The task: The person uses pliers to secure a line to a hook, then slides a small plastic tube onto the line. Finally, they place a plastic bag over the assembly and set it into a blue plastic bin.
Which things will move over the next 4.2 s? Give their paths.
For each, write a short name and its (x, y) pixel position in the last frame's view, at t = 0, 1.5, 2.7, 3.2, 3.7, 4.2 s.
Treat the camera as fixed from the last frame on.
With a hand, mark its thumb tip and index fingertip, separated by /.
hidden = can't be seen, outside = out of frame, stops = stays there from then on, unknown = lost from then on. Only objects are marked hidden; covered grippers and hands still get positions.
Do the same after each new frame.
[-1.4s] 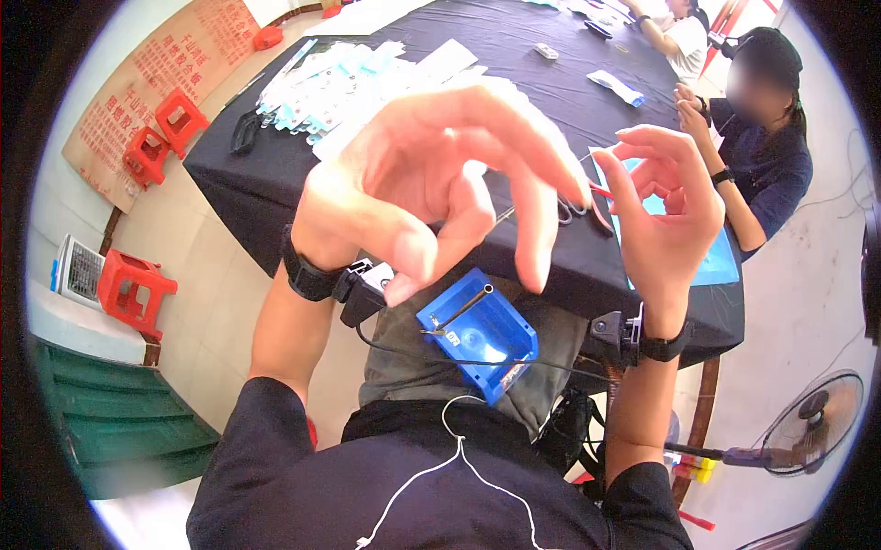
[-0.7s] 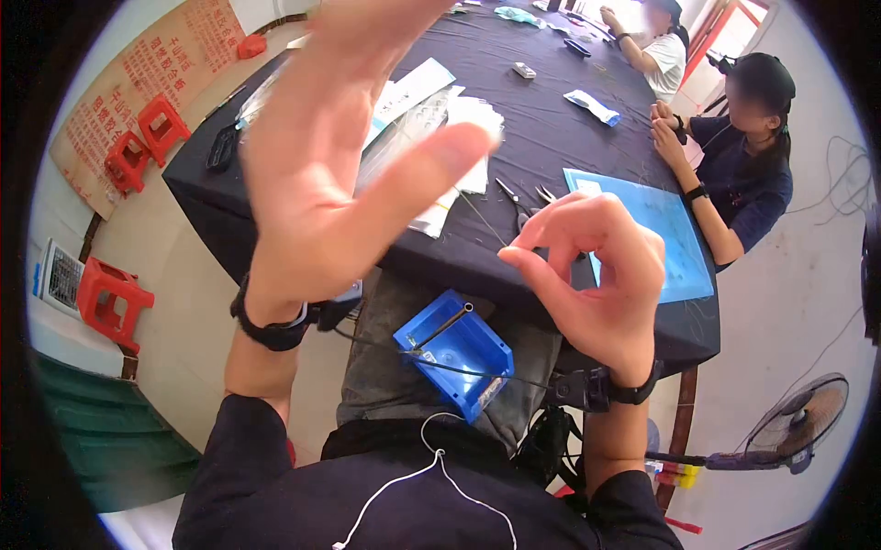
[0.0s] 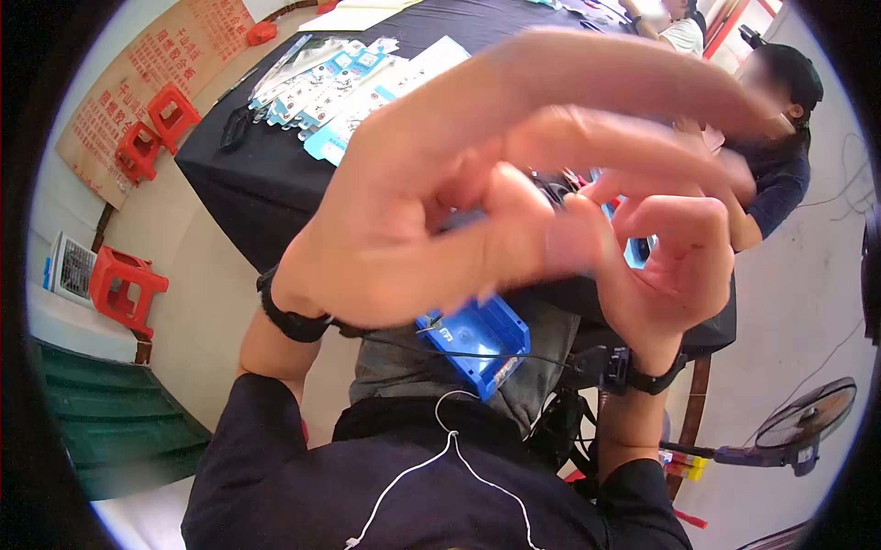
red and black bent-nose pliers: (575, 181) (575, 181) (621, 134) (606, 209) (601, 210) (598, 202)
thin fishing line with hook: (562, 199) (561, 158) (574, 163) (571, 194) (568, 178) (569, 165)
left hand: (634, 286)/(705, 222) (518, 162)/(523, 157) (547, 161)/(547, 197) (547, 185)/(543, 229) (547, 171)/(539, 226) (542, 160)/(537, 214)
right hand: (585, 196)/(634, 213) (611, 157)/(620, 148) (623, 137)/(623, 159) (601, 226)/(595, 168) (586, 221)/(599, 168) (580, 207)/(606, 162)

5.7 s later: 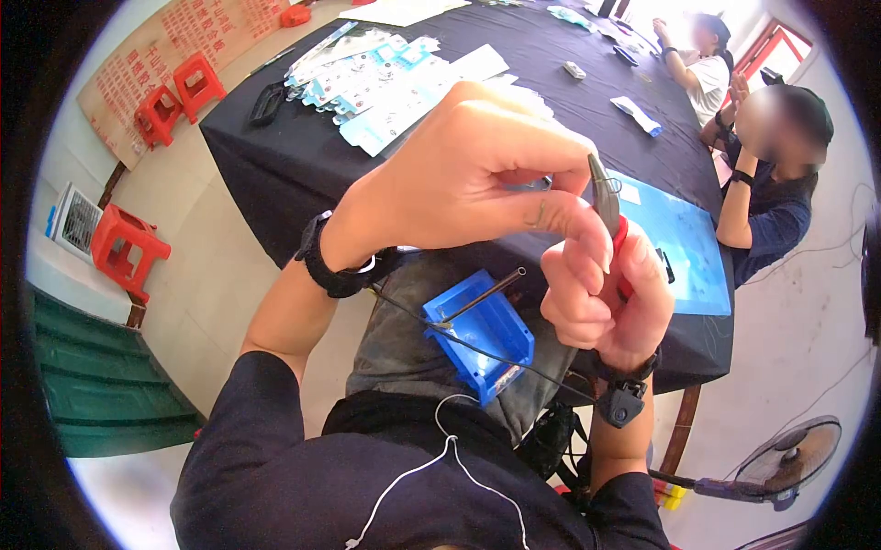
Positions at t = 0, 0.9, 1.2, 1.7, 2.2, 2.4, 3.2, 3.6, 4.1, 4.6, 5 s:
red and black bent-nose pliers: (615, 231) (606, 222) (606, 228) (634, 206) (634, 211) (634, 210) (635, 208) (648, 205) stops
thin fishing line with hook: (610, 183) (601, 154) (606, 153) (621, 141) (625, 146) (624, 148) (614, 153) (620, 130) (633, 139) stops
left hand: (588, 228)/(560, 187) (575, 214)/(571, 211) (580, 219)/(598, 216) (591, 174)/(585, 157) (578, 151)/(584, 130) (583, 157)/(586, 133) (590, 149)/(590, 146) (588, 139)/(590, 125) (582, 144)/(585, 114) (588, 153)/(592, 126) (587, 152)/(590, 131)
right hand: (644, 216)/(587, 277) (627, 204)/(589, 267) (629, 202)/(595, 266) (655, 201)/(598, 226) (645, 211)/(598, 221) (641, 212)/(600, 227) (630, 219)/(606, 208) (640, 214)/(619, 192) (606, 209)/(630, 179) (605, 205)/(639, 168) (608, 206)/(644, 171)

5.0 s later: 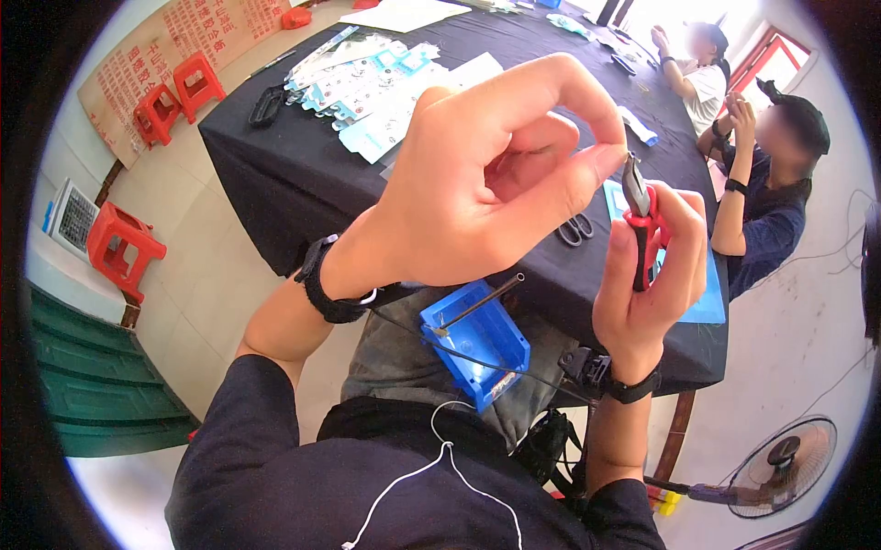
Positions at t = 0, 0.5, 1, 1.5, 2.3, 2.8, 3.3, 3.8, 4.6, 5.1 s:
red and black bent-nose pliers: (641, 220) (641, 214) (644, 210) (650, 206) (640, 203) (670, 201) (601, 289) (605, 278) (625, 271) (626, 273)
thin fishing line with hook: (629, 154) (621, 146) (616, 142) (620, 133) (605, 128) (611, 148) (596, 202) (591, 199) (591, 198) (589, 208)
left hand: (586, 164)/(589, 144) (576, 153)/(586, 139) (576, 153)/(582, 142) (599, 164)/(593, 111) (602, 148)/(584, 80) (624, 174)/(616, 63) (570, 226)/(628, 105) (574, 229)/(639, 113) (539, 243)/(656, 138) (535, 247)/(659, 135)
right hand: (605, 216)/(641, 182) (611, 211)/(645, 177) (614, 210)/(646, 178) (614, 199)/(657, 163) (614, 199)/(652, 160) (655, 201)/(685, 167) (635, 302)/(559, 275) (626, 293)/(557, 267) (613, 294)/(604, 248) (602, 289)/(613, 235)

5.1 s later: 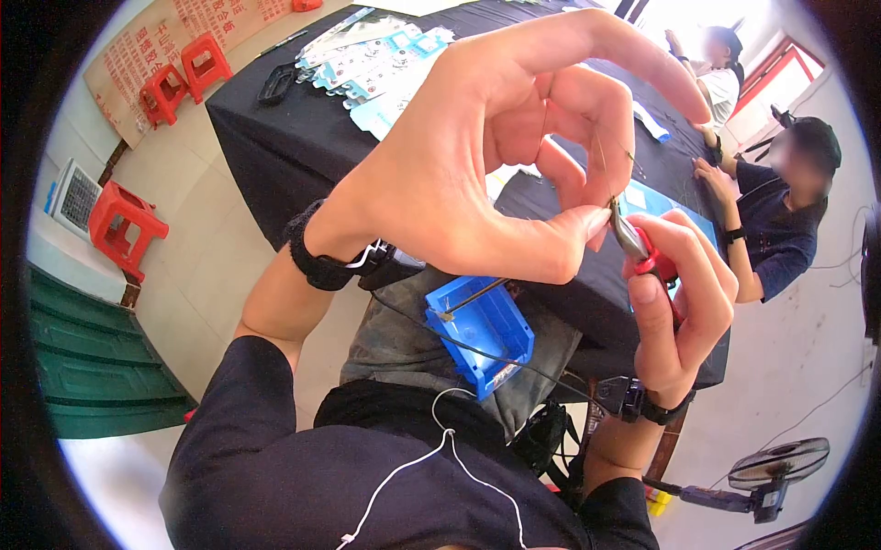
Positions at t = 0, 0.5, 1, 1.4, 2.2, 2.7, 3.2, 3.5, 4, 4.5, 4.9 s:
red and black bent-nose pliers: (646, 263) (646, 248) (650, 238) (649, 237) (658, 242) (658, 240) (651, 236) (634, 252) (630, 250) stops
thin fishing line with hook: (615, 192) (616, 175) (626, 156) (626, 158) (631, 164) (632, 164) (625, 157) stops
right hand: (622, 278)/(633, 224) (619, 263)/(630, 221) (628, 246)/(637, 214) (626, 247)/(639, 212) (627, 249)/(653, 210) (628, 245)/(656, 208) (626, 245)/(644, 210) (651, 261)/(595, 240) (662, 247)/(592, 241) (660, 239)/(597, 247) (655, 240)/(597, 245)

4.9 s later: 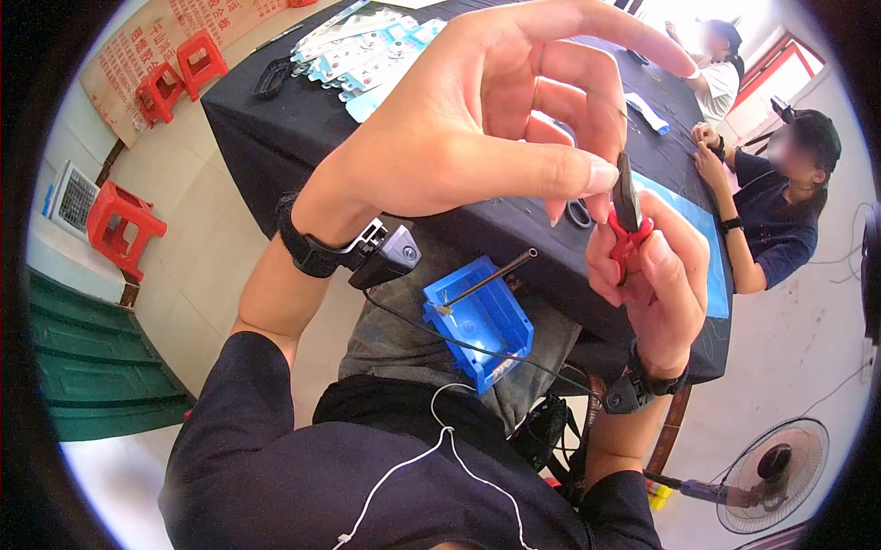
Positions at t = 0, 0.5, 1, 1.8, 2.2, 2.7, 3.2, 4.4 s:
red and black bent-nose pliers: (629, 236) (627, 235) (632, 230) (723, 263) (718, 261) (720, 260) (717, 272) (712, 274)
thin fishing line with hook: (622, 148) (622, 149) (623, 148) (638, 213) stops
right hand: (658, 229)/(598, 235) (657, 227)/(591, 234) (648, 237)/(600, 232) (630, 230)/(703, 221) (636, 223)/(704, 219) (635, 221)/(701, 219) (634, 226)/(699, 226) (636, 220)/(698, 226)

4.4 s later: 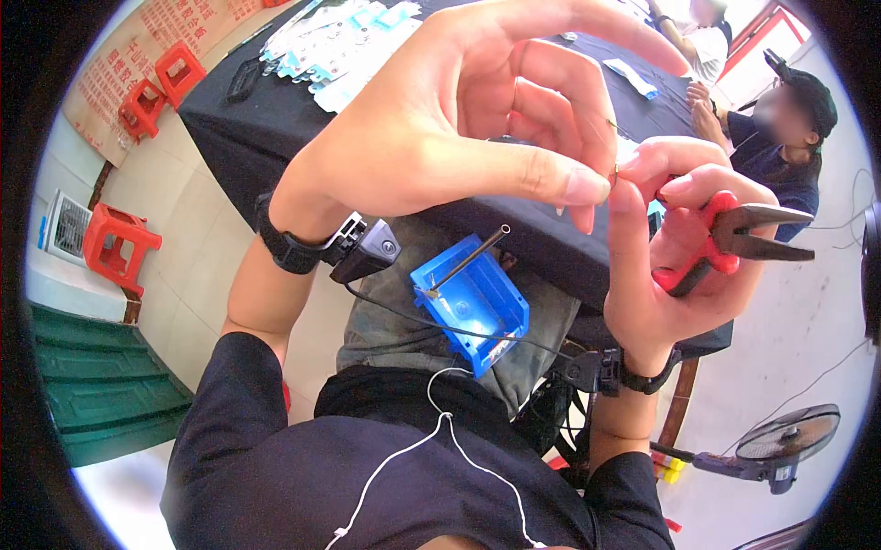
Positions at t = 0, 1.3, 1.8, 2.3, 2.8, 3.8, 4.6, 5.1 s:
red and black bent-nose pliers: (708, 236) (718, 220) (720, 212) (731, 202) (716, 178) (618, 280) (722, 220) (646, 218)
left hand: (596, 94)/(643, 64) (607, 85)/(648, 70) (604, 74)/(642, 67) (635, 74)/(663, 70) (631, 77)/(658, 76) (650, 101)/(672, 101) (655, 53)/(669, 76) (670, 34)/(676, 67)
right hand: (612, 179)/(686, 179) (612, 185)/(694, 168) (619, 183)/(697, 167) (627, 191)/(692, 158) (622, 176)/(680, 139) (574, 238)/(620, 213) (661, 182)/(696, 175) (623, 216)/(625, 179)

